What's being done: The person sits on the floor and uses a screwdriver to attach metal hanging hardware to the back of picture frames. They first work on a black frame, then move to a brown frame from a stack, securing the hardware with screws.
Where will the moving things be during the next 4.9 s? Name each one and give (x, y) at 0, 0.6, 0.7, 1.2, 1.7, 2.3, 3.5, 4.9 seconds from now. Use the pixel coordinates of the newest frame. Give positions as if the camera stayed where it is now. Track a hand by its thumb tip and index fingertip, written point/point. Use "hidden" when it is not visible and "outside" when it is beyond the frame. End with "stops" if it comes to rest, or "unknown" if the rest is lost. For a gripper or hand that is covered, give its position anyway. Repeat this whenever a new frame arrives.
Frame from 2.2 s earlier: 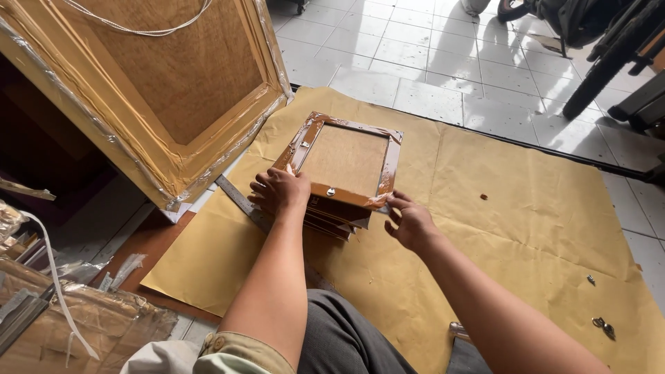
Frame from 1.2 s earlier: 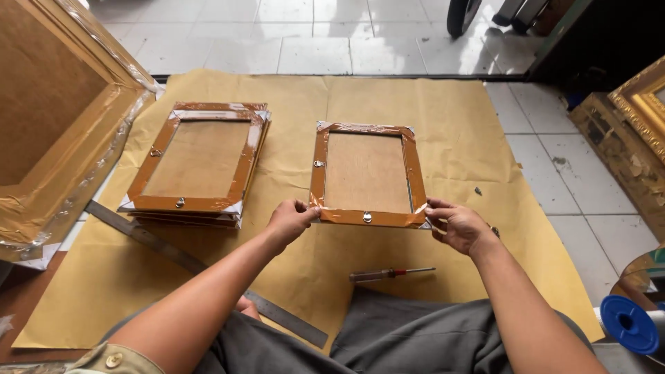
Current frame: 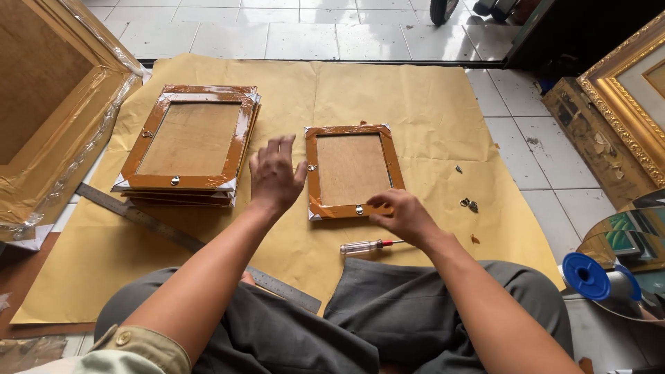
screwdriver with clear and red handle: (376, 244) (374, 219) (388, 205) (374, 181) (370, 183) (370, 189) (376, 187) (369, 192)
left hand: (303, 164)/(293, 136) (345, 217)/(343, 196) (347, 221)/(346, 200) (348, 238)/(360, 212) (346, 241)/(360, 213) (345, 242)/(359, 212) (348, 248)/(357, 215) (348, 249)/(358, 215)
right hand: (369, 218)/(368, 204) (366, 222)/(361, 212) (378, 198)/(375, 185) (371, 178)/(376, 164) (367, 184)/(370, 169) (364, 190)/(374, 175) (373, 180)/(380, 169) (356, 179)/(376, 170)

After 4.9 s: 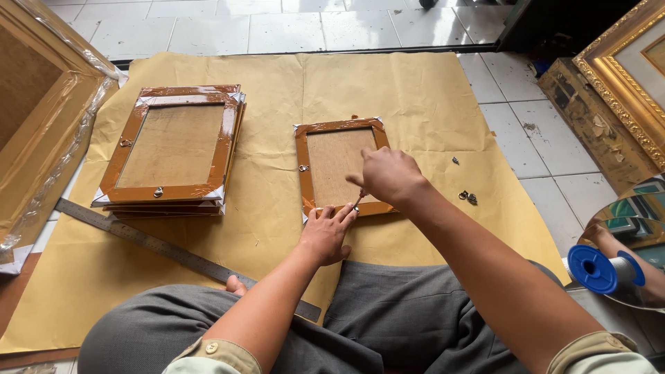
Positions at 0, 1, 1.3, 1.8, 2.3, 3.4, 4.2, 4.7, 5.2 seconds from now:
right hand: (350, 179)/(371, 167) (347, 159)/(380, 169) (348, 187)/(362, 181) (334, 184)/(340, 145) (358, 194)/(367, 185) (362, 196)/(361, 186) (353, 186)/(367, 179) (340, 179)/(346, 150) (357, 192)/(361, 181)

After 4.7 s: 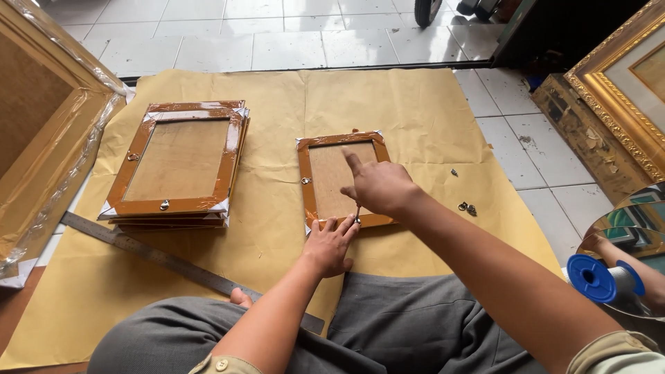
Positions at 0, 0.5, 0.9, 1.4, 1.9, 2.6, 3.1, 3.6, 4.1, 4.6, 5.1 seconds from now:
right hand: (343, 191)/(349, 163) (360, 203)/(364, 193) (347, 198)/(346, 181) (355, 199)/(374, 195) (362, 203)/(364, 205) (359, 200)/(367, 194) (357, 198)/(357, 175) (367, 197)/(372, 197) (357, 179)/(374, 159) (367, 199)/(369, 206) (356, 182)/(375, 159)

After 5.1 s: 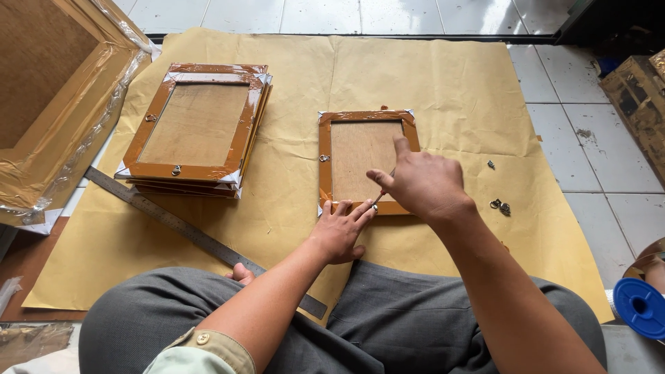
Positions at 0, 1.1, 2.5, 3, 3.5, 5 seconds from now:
right hand: (373, 168)/(399, 142) (375, 164)/(409, 172) (388, 191)/(386, 189) (369, 170)/(401, 167) (390, 190)/(384, 200) (385, 174)/(408, 188)

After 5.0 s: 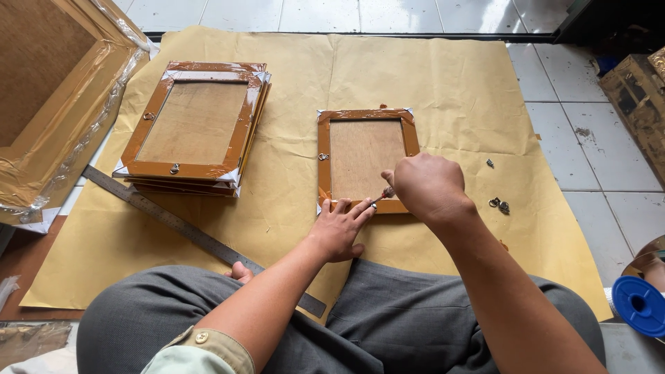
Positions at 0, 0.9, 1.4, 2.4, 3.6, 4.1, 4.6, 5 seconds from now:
screwdriver with clear and red handle: (390, 191) (392, 191) (380, 187) (374, 216) (382, 252) stops
left hand: (359, 248)/(373, 210) (359, 247)/(373, 209) (359, 247)/(372, 209) (359, 247)/(367, 213) (360, 248)/(370, 213) (359, 245)/(372, 211) (363, 243)/(374, 211) (366, 226)/(373, 212)
right hand: (385, 173)/(408, 187) (398, 170)/(409, 174) (402, 187)/(363, 173) (380, 213)/(366, 217) (375, 199)/(380, 204) (419, 162)/(420, 160) (554, 160)/(558, 163) (506, 161)/(505, 164)

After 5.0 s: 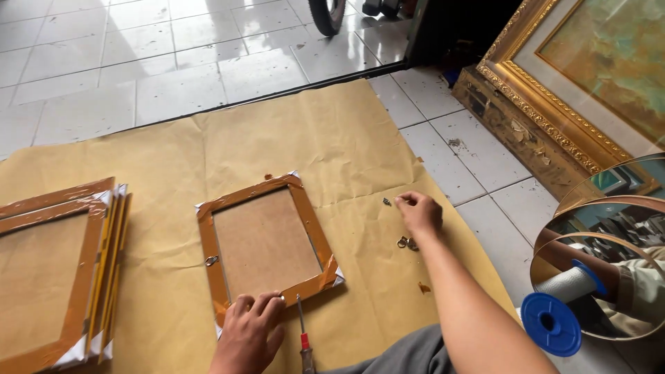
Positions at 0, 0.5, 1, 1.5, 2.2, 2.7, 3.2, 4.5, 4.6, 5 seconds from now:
small brown picture frame: (266, 247) (266, 247) (266, 247) (266, 247) (266, 247) (266, 247) (266, 247) (255, 237) (250, 239) (265, 252)
screwdriver with clear and red handle: (306, 345) (306, 345) (306, 345) (306, 345) (306, 345) (306, 345) (295, 348) (325, 247) (339, 230) (347, 240)
metal ring hanger: (282, 298) (282, 299) (275, 304) (267, 311) (423, 226) (402, 239) hidden (406, 245) stops
left hand: (279, 326)/(282, 307) (275, 316)/(280, 308) (262, 303)/(263, 308) (269, 306)/(269, 292) (256, 291)/(269, 304) (313, 332)/(284, 345) (300, 332)/(294, 349) (262, 307)/(240, 282) (287, 317)/(263, 286) (265, 330)/(240, 292)
right hand: (397, 199)/(398, 201) (401, 194)/(399, 211) (359, 213)/(353, 218) (264, 324)/(262, 324) (425, 233)/(425, 226) (404, 234)/(410, 244) (367, 212)/(378, 231) (315, 261)/(315, 261) (326, 245)/(325, 244) (339, 257)/(339, 256)

